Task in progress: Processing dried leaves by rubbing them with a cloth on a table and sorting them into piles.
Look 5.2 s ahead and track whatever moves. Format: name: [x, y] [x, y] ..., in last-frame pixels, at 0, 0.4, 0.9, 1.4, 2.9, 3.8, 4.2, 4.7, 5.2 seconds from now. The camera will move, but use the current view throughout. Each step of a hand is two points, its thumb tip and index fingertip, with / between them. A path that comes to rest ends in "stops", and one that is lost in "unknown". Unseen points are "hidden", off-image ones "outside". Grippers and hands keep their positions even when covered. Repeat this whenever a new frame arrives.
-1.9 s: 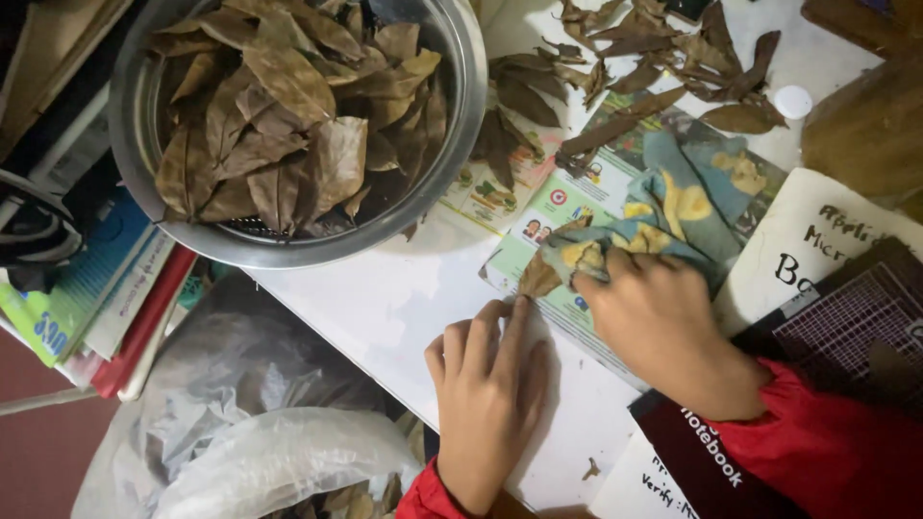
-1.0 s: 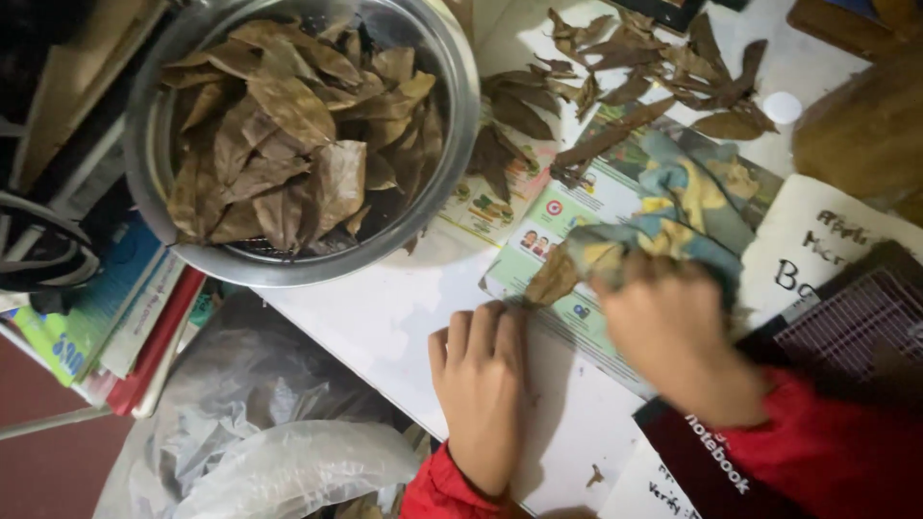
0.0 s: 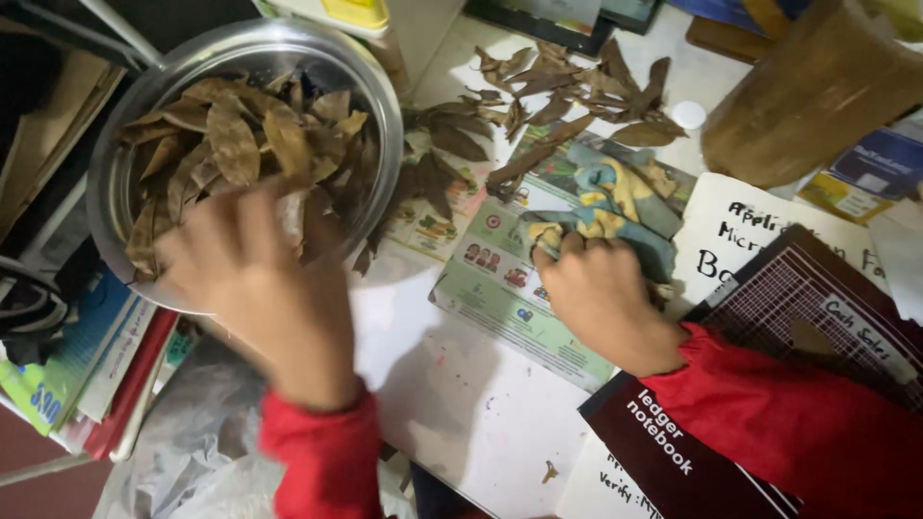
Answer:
blue and yellow cloth: [613, 206] [615, 203] [608, 205] [590, 206] [582, 210] [583, 208] [583, 210] [581, 219] [582, 207]
long tan pointed leaf: [286, 144] [319, 151] stops
narrow folded brown leaf: [525, 161] [514, 172] [494, 190] [467, 268] [476, 268] [481, 294] stops
left hand: [288, 181]/[286, 180] [542, 173]/[527, 155] [498, 205]/[500, 141] [471, 282]/[462, 274] [484, 300]/[476, 285] [505, 320]/[480, 254] [510, 330]/[478, 247] [509, 328]/[478, 245] [507, 326]/[470, 260]
right hand: [561, 268]/[552, 263] [561, 271]/[556, 272] [563, 271]/[556, 269] [517, 282]/[504, 277] [521, 275]/[514, 273] [557, 279]/[566, 295] [553, 279]/[565, 298] [550, 294]/[551, 310] [552, 272]/[559, 282]

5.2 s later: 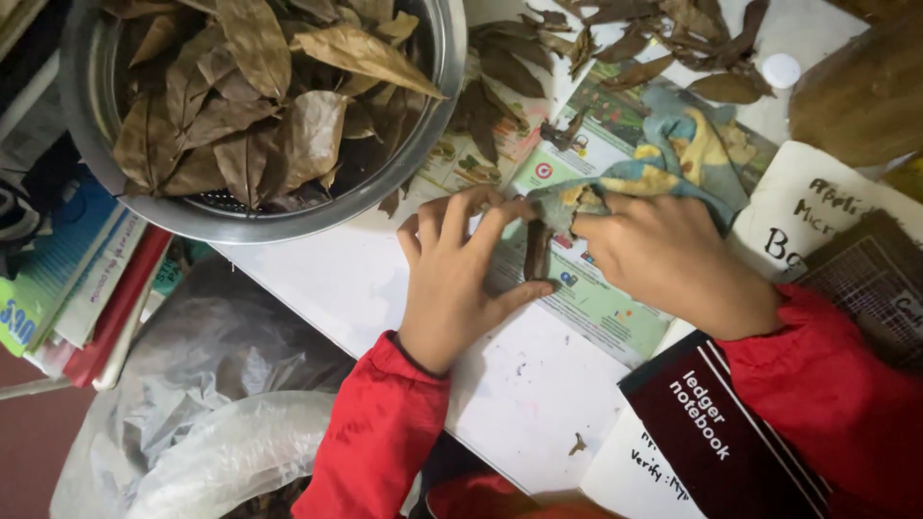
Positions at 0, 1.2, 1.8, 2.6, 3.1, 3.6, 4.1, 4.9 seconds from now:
blue and yellow cloth: [656, 166] [651, 177] [652, 183] [686, 157] [660, 169] [640, 190] [638, 174] [649, 171]
narrow folded brown leaf: [537, 249] [533, 255] [534, 239] [533, 229] [513, 248] stops
left hand: [558, 291]/[525, 213] [562, 305]/[535, 213] [562, 308]/[535, 213] [524, 244]/[510, 256] [506, 253]/[488, 273] [527, 312]/[501, 295] [513, 310]/[500, 283] [511, 313]/[498, 288]
right hand: [607, 236]/[613, 248] [599, 257]/[612, 284] [617, 268]/[632, 306] [608, 233]/[654, 250] [574, 246]/[565, 246] [560, 290]/[561, 298] [579, 225]/[579, 227] [586, 230]/[611, 263]

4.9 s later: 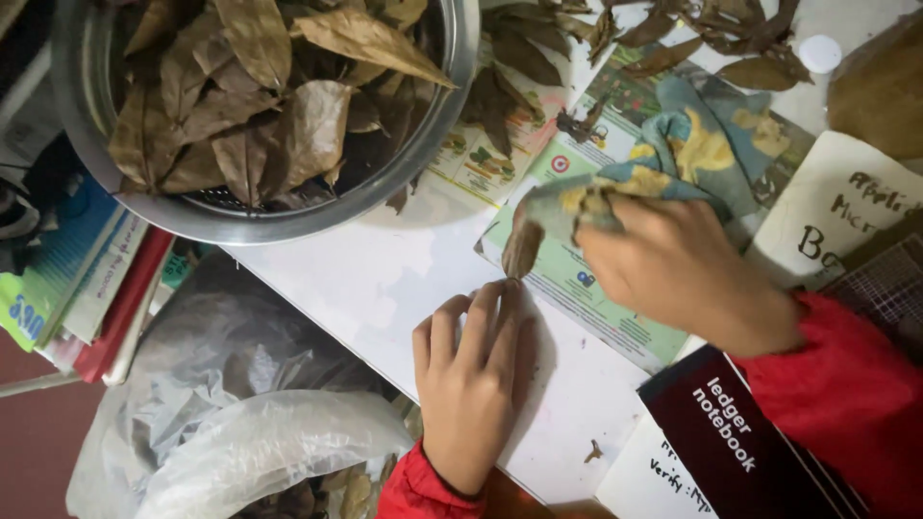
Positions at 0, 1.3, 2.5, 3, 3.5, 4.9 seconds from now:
blue and yellow cloth: [675, 166] [689, 141] [700, 157] [690, 152] [684, 154] [696, 157]
narrow folded brown leaf: [522, 247] [536, 238] [298, 130] stops
left hand: [524, 317]/[510, 291] [511, 295]/[507, 302] [557, 64]/[558, 61] [577, 70]/[592, 50] [581, 80]/[584, 79] [575, 263]/[570, 234]
right hand: [604, 229]/[631, 264] [602, 215]/[606, 224] [597, 227]/[584, 221] [593, 223]/[576, 215] stops

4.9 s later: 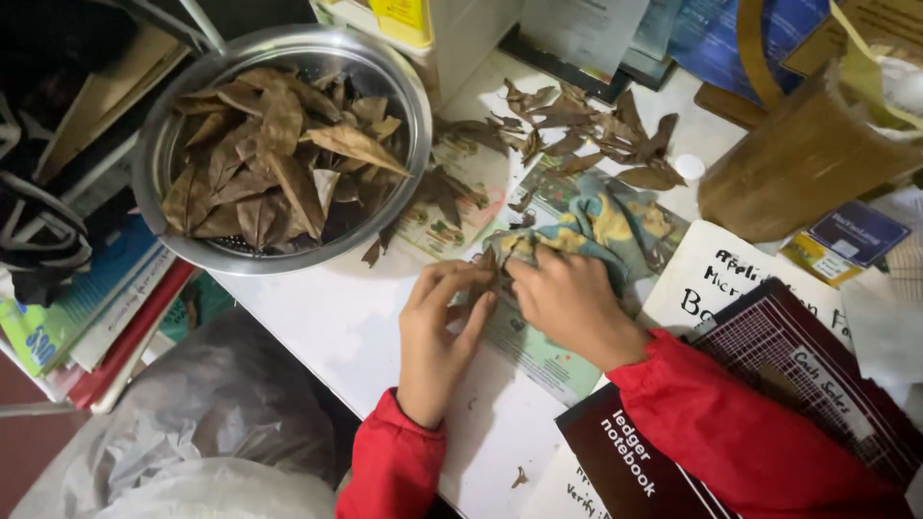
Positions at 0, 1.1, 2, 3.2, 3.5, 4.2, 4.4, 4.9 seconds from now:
blue and yellow cloth: [594, 228] [572, 241] [572, 241] [565, 238] [577, 232] [584, 226] [564, 250] [563, 254]
left hand: [492, 294]/[488, 273] [464, 315]/[454, 287] [476, 339]/[461, 309] [475, 326]/[466, 316] [467, 317]/[461, 311] [467, 314]/[459, 317] [462, 314]/[458, 328] [463, 318]/[457, 328]
right hand: [521, 285]/[509, 270] [515, 300]/[525, 316] [523, 301]/[531, 318] [508, 307]/[513, 318] [523, 278]/[529, 291] [526, 273]/[528, 276] [505, 314]/[509, 324] [497, 312]/[506, 327]

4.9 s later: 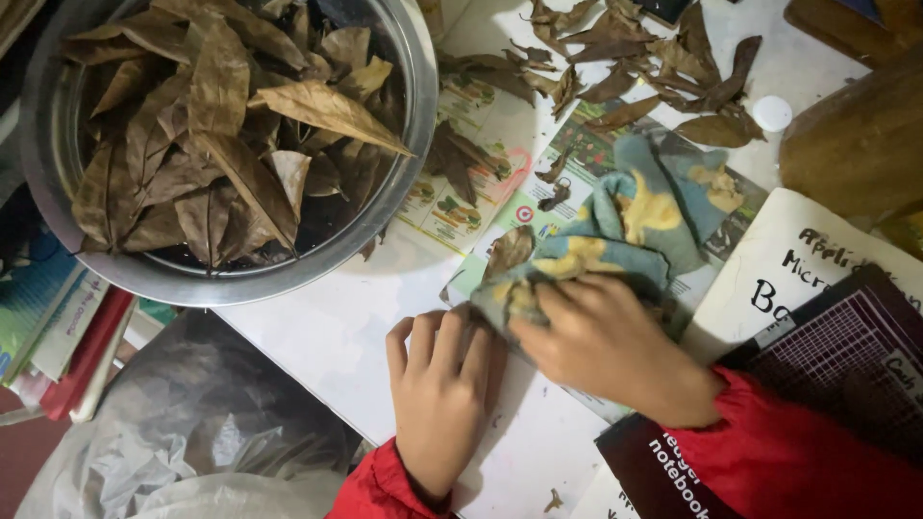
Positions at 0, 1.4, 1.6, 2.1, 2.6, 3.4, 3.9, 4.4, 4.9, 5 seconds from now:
blue and yellow cloth: [613, 242] [649, 207] [660, 206] [655, 209] [645, 228] [653, 210] [648, 217] [653, 208] [644, 218] [646, 229]
pale gray-brown oval leaf: [508, 255] [475, 257] [453, 263] [479, 272] [494, 270] [508, 283] [516, 302] [515, 299] [525, 301] [526, 303]
left hand: [487, 330]/[479, 342] [488, 308]/[474, 319] [482, 310]/[468, 326] [483, 327]/[491, 318] [507, 354]/[507, 330] [520, 377]/[512, 344] [527, 389]/[518, 367] [523, 381]/[514, 366] [519, 387]/[528, 351] [521, 386]/[524, 358]
right hand: [526, 314]/[538, 333] [577, 254]/[579, 277] [572, 256]/[574, 274] [568, 257]/[575, 272] [551, 306]/[565, 320] [574, 270]/[578, 283] [581, 286]/[579, 303] [587, 260]/[589, 278] [566, 292]/[580, 299] [565, 296]/[568, 305]

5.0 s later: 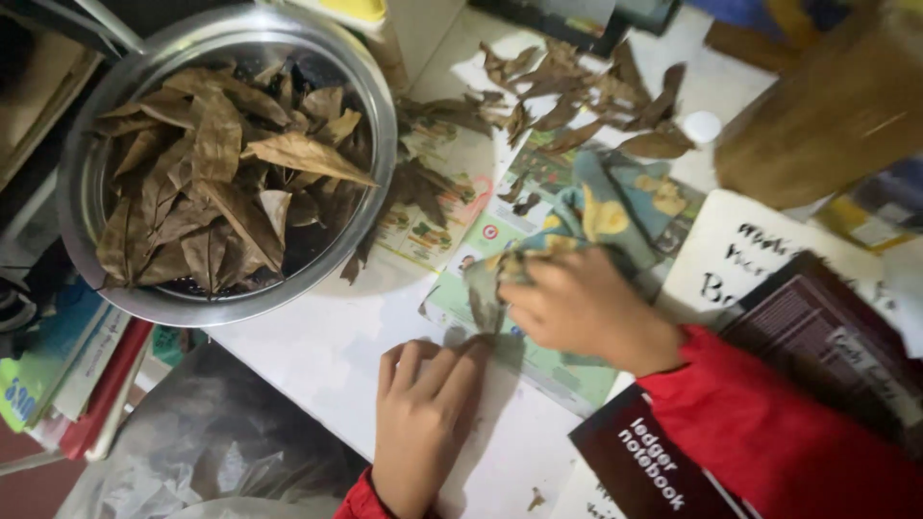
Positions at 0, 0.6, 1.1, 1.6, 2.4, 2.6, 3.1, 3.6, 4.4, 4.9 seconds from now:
blue and yellow cloth: [584, 228] [598, 214] [601, 214] [589, 217] [572, 209] [577, 208] [578, 232] stops
pale gray-brown oval leaf: [485, 300] [487, 298] [200, 254] [223, 259] stops
small dark brown leaf: [454, 112] [454, 112] [454, 112] [472, 165] [504, 262] [513, 289] hidden hidden [468, 275] [467, 285]
left hand: [479, 368]/[483, 346] [475, 350]/[475, 342] [210, 273]/[195, 266] [479, 153]/[501, 109] [475, 218]/[472, 219] [498, 328]/[486, 342] [499, 360]/[487, 375] [486, 342]/[477, 350] [469, 344]/[471, 346] [485, 365]/[491, 357]
right hand: [522, 293]/[526, 301] [526, 285]/[528, 283] [518, 290]/[514, 280] [522, 294]/[503, 272] [548, 256]/[547, 261] [565, 237]/[573, 257] [512, 329]/[540, 322] [518, 311]/[522, 315] [505, 315]/[491, 314] [500, 320]/[481, 297]

